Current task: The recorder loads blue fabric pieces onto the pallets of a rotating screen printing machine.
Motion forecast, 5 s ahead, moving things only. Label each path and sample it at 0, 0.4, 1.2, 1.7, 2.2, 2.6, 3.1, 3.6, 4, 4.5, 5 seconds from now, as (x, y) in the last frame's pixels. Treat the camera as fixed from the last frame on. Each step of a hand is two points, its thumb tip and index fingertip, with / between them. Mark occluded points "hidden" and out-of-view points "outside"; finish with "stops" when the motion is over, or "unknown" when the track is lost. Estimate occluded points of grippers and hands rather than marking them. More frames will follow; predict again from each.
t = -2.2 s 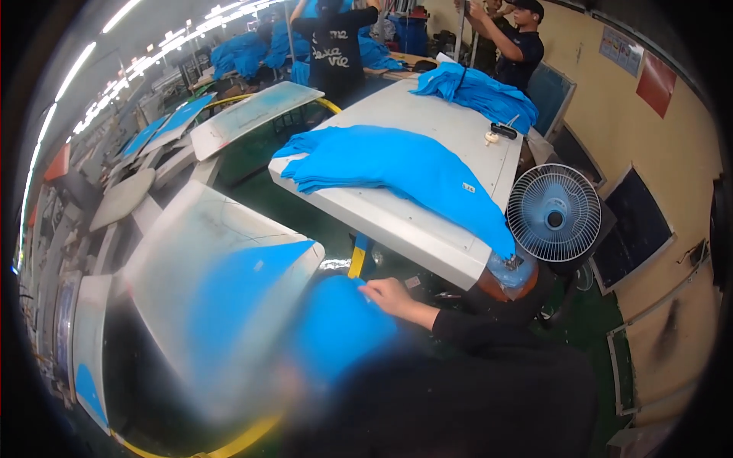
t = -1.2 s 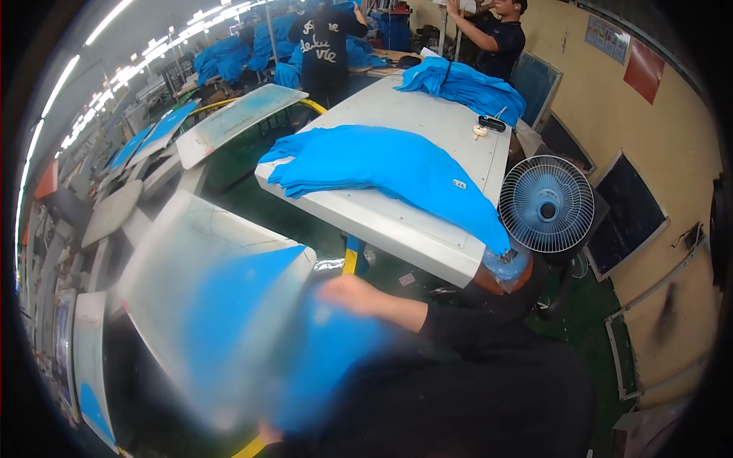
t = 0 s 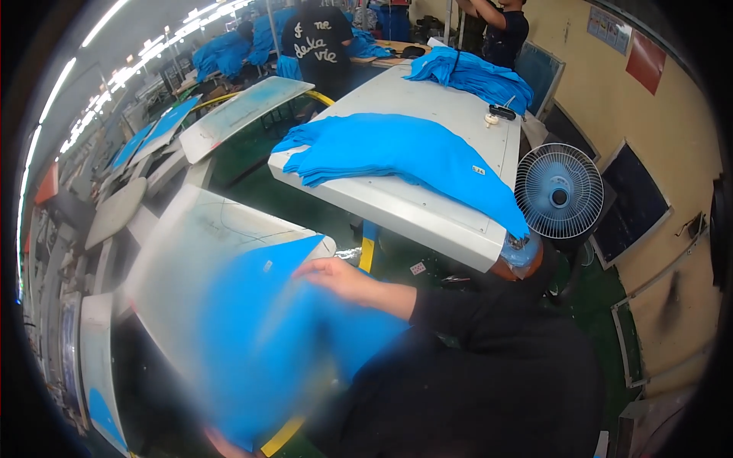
blue fabric piece: (281, 355) (283, 364) (288, 363) (287, 361) (302, 341) (324, 338) (351, 282) (350, 274) (348, 276) (357, 274) (349, 274)
left hand: (211, 427)/(207, 417) (215, 439)/(210, 429) (216, 436)/(210, 426) (215, 438)/(209, 428) (228, 420)/(221, 410) (241, 392)/(237, 382) (341, 326)/(341, 318) (396, 308)/(399, 302) (389, 311)/(393, 304) (392, 310)/(395, 302) (382, 307)/(386, 301)
right hand: (308, 280)/(293, 272) (308, 287)/(297, 284) (313, 311)/(299, 304) (319, 305)/(305, 303) (349, 257)/(335, 261) (358, 264)/(348, 266) (345, 225)/(338, 225) (342, 213)/(334, 213) (338, 214)/(332, 215) (347, 212)/(342, 212) (336, 215)/(331, 215)

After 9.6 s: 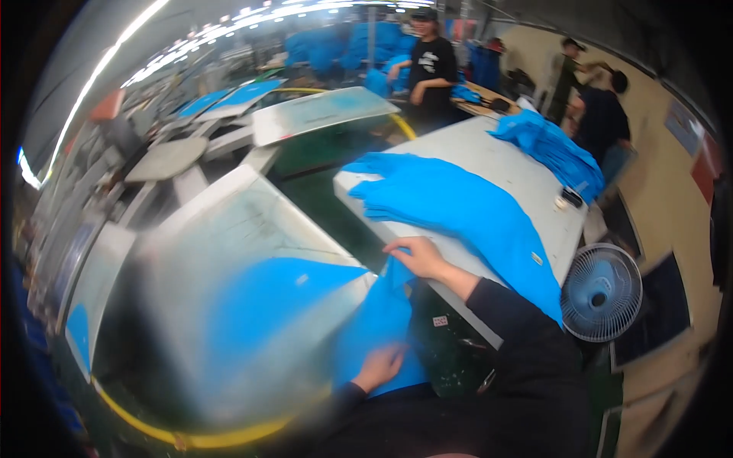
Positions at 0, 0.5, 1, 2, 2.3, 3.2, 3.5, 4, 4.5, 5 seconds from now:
blue fabric piece: (381, 315) (377, 313) (377, 314) (379, 313) (380, 310) (348, 191) (372, 205) (366, 205) (367, 208) (367, 212)
left hand: (402, 356)/(405, 348) (394, 356)/(397, 349) (393, 353)/(395, 349) (395, 352)/(398, 349) (393, 350)/(396, 345) (304, 289)/(296, 264) (314, 293)/(312, 263) (304, 291)/(302, 264) (304, 295)/(302, 269) (307, 298)/(304, 272)
right hand: (393, 252)/(387, 248) (383, 256)/(377, 255) (382, 256)/(377, 254) (382, 256)/(376, 255) (381, 251)/(373, 239) (371, 52)/(376, 41) (381, 58)/(384, 43) (382, 72)/(381, 59) (378, 73)/(378, 58) (371, 80)/(374, 60)

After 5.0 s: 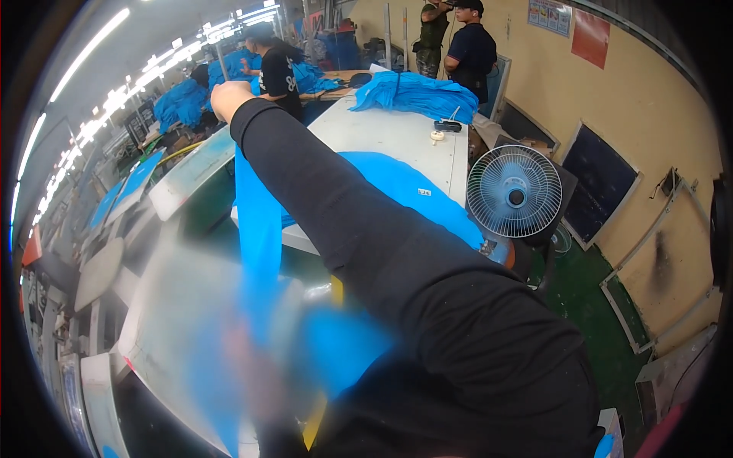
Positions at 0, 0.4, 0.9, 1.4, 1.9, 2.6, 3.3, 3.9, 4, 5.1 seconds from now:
blue fabric piece: (259, 227) (254, 223) (239, 228) (321, 255) (337, 247) stops
left hand: (239, 316)/(231, 297) (243, 317)/(229, 297) (210, 332)/(206, 313) (323, 346)/(316, 330) (377, 338)/(379, 330) (370, 337)/(370, 330) stops
right hand: (225, 118)/(223, 99) (219, 114)/(217, 99) (224, 108)/(212, 92) (327, 176)/(318, 171) (339, 174)/(335, 171) unknown

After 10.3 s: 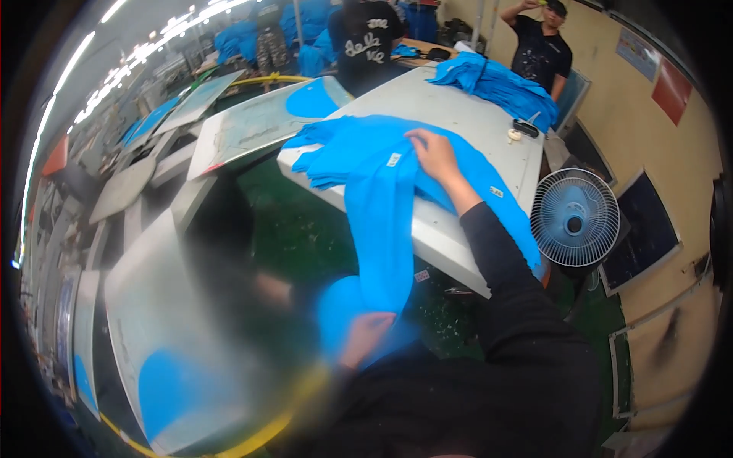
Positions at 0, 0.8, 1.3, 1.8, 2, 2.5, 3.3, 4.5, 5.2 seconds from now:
blue fabric piece: (381, 227) (380, 226) (383, 227) (381, 229) (381, 227) (381, 226) (381, 227) (299, 161) (267, 317)
left hand: (389, 323)/(392, 318) (386, 326)/(388, 316) (391, 322)/(394, 313) (392, 321)/(396, 312) (393, 322)/(396, 312) (393, 322)/(395, 312) (393, 322)/(396, 312) (296, 268)/(283, 247) (179, 428)/(158, 406)
right hand: (411, 140)/(406, 137) (411, 142)/(406, 140) (413, 141)/(408, 138) (414, 139)/(409, 137) (414, 139)/(410, 137) (415, 139)/(411, 137) (415, 139)/(410, 137) (285, 5)/outside (287, 198)/(273, 189)

